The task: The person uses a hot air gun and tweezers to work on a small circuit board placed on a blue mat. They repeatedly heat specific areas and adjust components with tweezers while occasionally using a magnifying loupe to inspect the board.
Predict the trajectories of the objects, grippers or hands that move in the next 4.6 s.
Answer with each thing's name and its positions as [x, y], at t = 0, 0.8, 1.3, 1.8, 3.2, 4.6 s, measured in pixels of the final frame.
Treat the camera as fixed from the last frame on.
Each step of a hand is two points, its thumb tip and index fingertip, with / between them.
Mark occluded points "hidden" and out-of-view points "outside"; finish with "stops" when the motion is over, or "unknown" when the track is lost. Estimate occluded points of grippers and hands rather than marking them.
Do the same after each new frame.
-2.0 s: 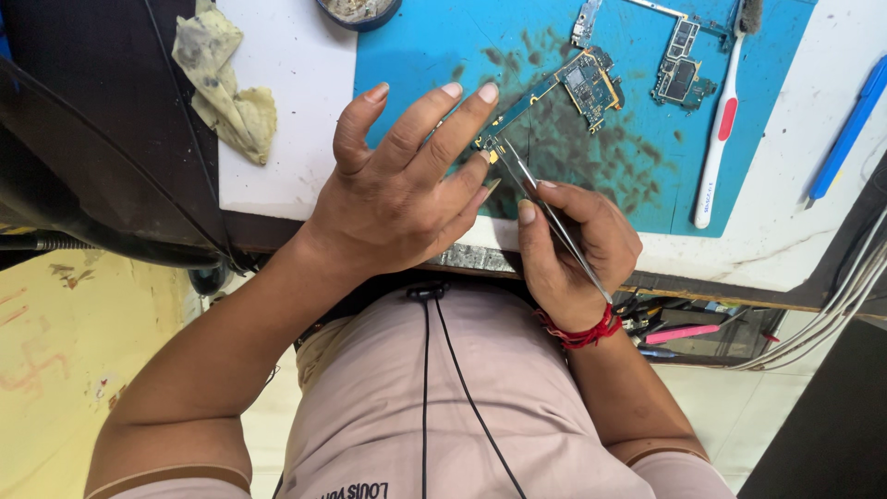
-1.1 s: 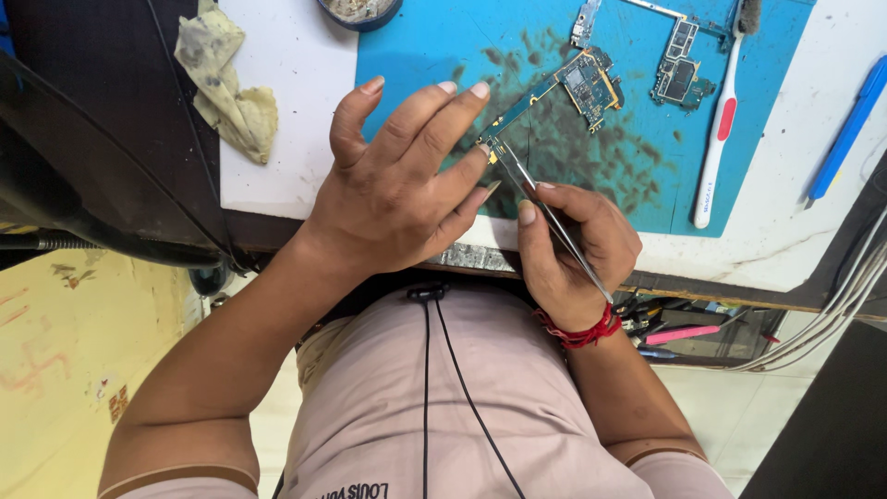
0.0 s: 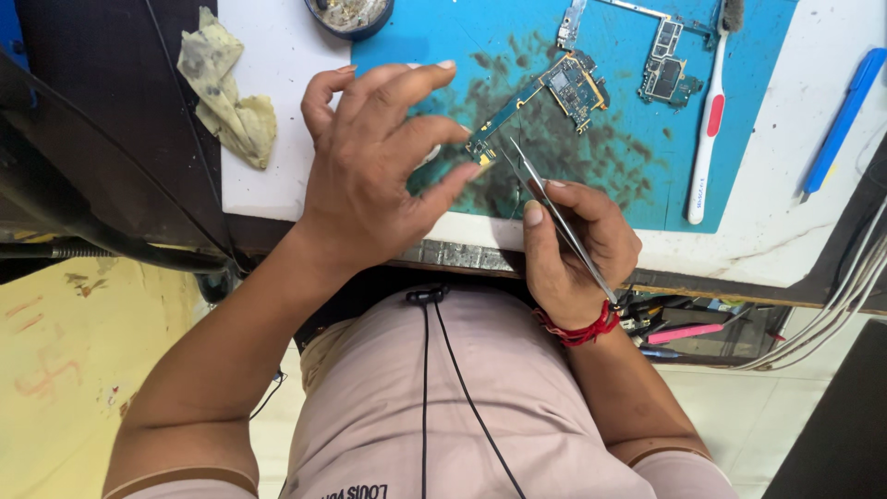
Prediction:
white magnifying loupe: [427, 152] hidden hidden hidden [472, 167] [472, 170]
left hand: [467, 172]/[451, 147] [457, 117]/[453, 112] [450, 113]/[444, 117] [455, 115]/[456, 85] [477, 187]/[460, 135] [476, 193]/[461, 138]
right hand: [539, 206]/[556, 188] [536, 205]/[554, 186] [534, 206]/[555, 184] [529, 206]/[549, 189] [525, 206]/[548, 191] [520, 209]/[540, 192]

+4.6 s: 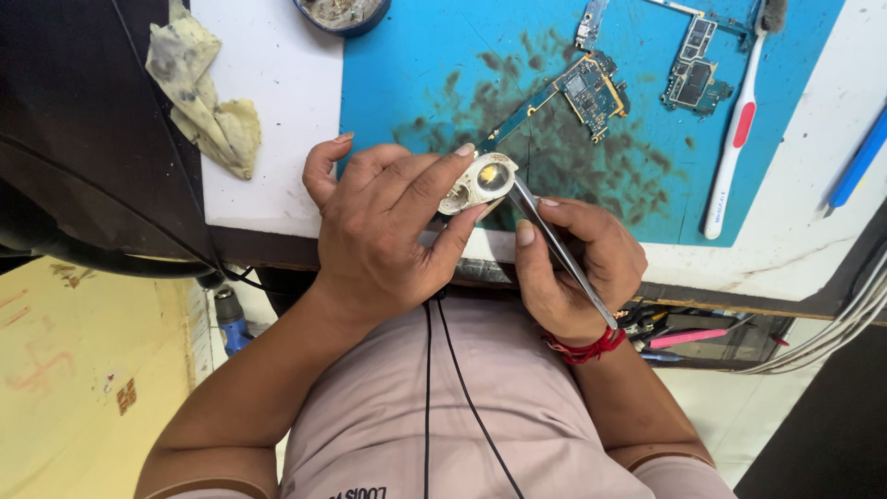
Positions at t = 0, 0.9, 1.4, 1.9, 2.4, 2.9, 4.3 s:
metal tweezers: [560, 247] [558, 237] [560, 237] [546, 163] [515, 149] stops
white magnifying loupe: [478, 182] [422, 145] [414, 153] [411, 92] [405, 82] stops
left hand: [482, 206]/[467, 148] [438, 173]/[418, 164] [432, 161]/[393, 97] [417, 130]/[386, 65] [413, 116]/[383, 54] stops
right hand: [528, 222]/[551, 206] [534, 220]/[555, 204] [537, 219]/[556, 203] [523, 161]/[540, 136] [480, 132]/[490, 100] [472, 134]/[482, 99] [469, 135]/[477, 101]

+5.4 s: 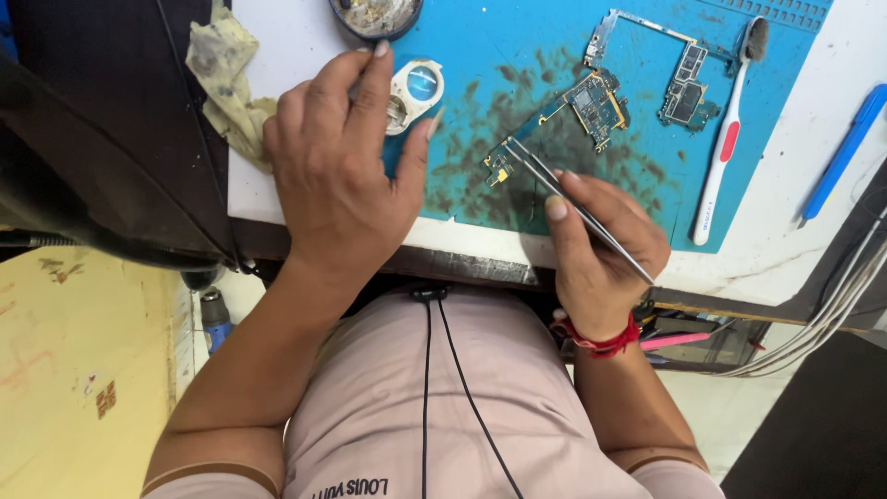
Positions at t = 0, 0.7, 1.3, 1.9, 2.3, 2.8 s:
metal tweezers: [579, 211] [562, 239] stops
left hand: [420, 131]/[380, 62] [477, 210]/[474, 175] [496, 222]/[477, 174] [488, 222]/[482, 176] stops
right hand: [557, 200]/[567, 175] [536, 226]/[550, 205] [533, 226]/[546, 205] stops

